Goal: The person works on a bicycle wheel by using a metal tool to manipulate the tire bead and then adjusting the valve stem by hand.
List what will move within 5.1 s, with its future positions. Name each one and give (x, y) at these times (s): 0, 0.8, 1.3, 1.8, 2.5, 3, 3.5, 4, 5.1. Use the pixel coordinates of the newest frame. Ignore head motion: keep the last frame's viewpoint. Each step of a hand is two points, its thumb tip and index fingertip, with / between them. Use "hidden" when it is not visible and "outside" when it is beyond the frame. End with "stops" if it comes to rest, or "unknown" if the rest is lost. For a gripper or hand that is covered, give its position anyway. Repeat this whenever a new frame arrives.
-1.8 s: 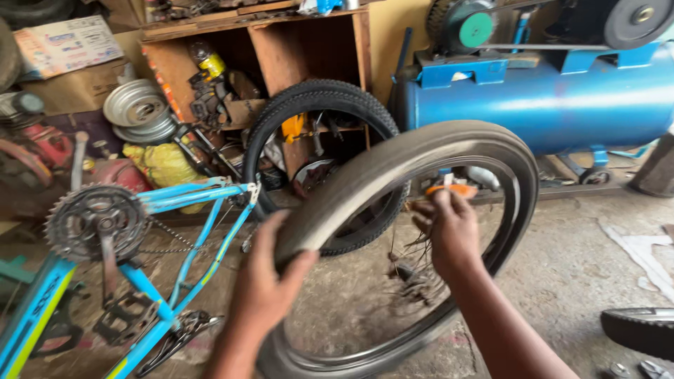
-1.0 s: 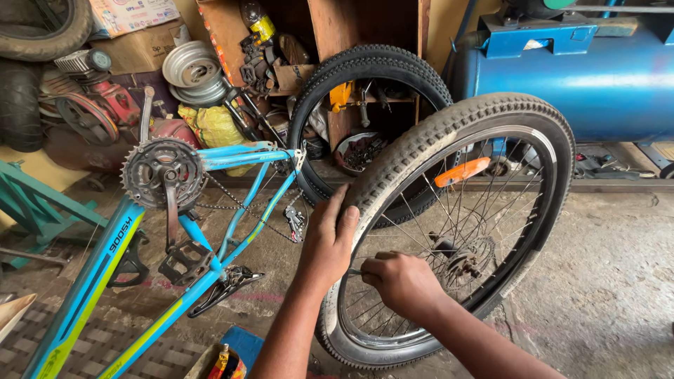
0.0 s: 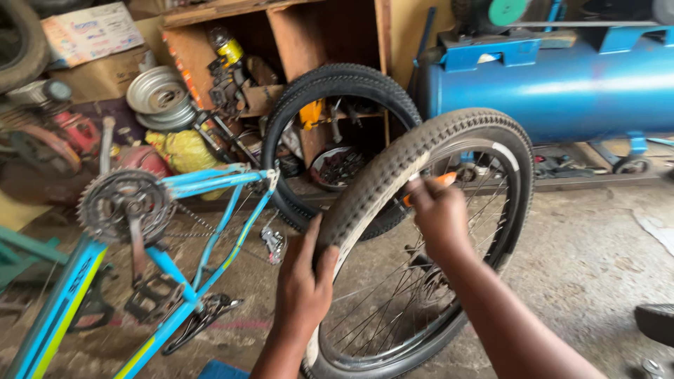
bicycle wheel with dusty tire and orange reflector: (418, 244) (412, 250) (421, 243) (411, 249) (413, 245) (415, 246) (417, 254) (426, 237) (381, 259)
metal tire lever: (414, 184) (482, 196) (420, 187) (353, 228) (339, 234) (459, 222) (548, 214) (536, 182) (375, 274)
left hand: (330, 248)/(315, 216) (348, 279)/(311, 239) (328, 243)/(309, 215) (297, 230)/(290, 220) (311, 227)/(300, 213) (328, 233)/(311, 215) (333, 252)/(311, 232) (298, 240)/(275, 212) (299, 258)/(266, 224)
right hand: (411, 183)/(409, 183) (482, 189)/(471, 187) (421, 192)/(411, 199) (355, 240)/(359, 234) (339, 237)/(343, 232) (418, 168)/(411, 171) (535, 203)/(526, 208) (526, 186)/(515, 187) (358, 281)/(358, 274)

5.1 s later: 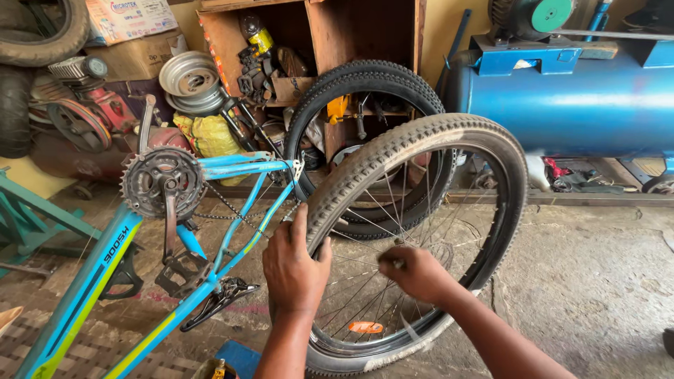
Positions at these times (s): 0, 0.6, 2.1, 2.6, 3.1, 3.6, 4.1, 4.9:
bicycle wheel with dusty tire and orange reflector: (405, 244) (420, 239) (401, 240) stops
metal tire lever: (396, 261) (351, 257) (333, 266) stops
left hand: (327, 238)/(301, 202) (353, 232)/(319, 193) (332, 240)/(307, 203) (334, 239)/(308, 203) (331, 240)/(306, 205) stops
right hand: (379, 266)/(378, 261) (360, 223)/(342, 225) (337, 238)/(328, 229) (344, 233)/(330, 234) (341, 236)/(328, 233) stops

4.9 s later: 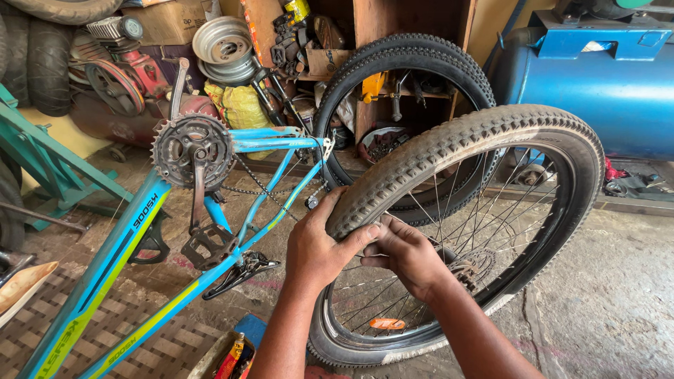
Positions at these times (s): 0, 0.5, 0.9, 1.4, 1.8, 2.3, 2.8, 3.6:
bicycle wheel with dusty tire and orange reflector: (455, 236) (455, 235) (455, 235) (452, 235) (454, 239) (433, 249) (414, 249) (443, 235)
left hand: (376, 230)/(347, 188) (376, 228)/(346, 187) (377, 228)/(346, 188) (358, 219)/(336, 189) (338, 208)/(343, 210) (342, 209)/(342, 206) (300, 238)/(301, 245) (313, 221)/(320, 231)
right hand: (382, 225)/(367, 222) (383, 225)/(367, 220) (383, 224)/(369, 216) (414, 218)/(395, 226) (391, 117)/(330, 136) (358, 159)/(327, 156) (326, 219)/(336, 190) (363, 212)/(373, 201)

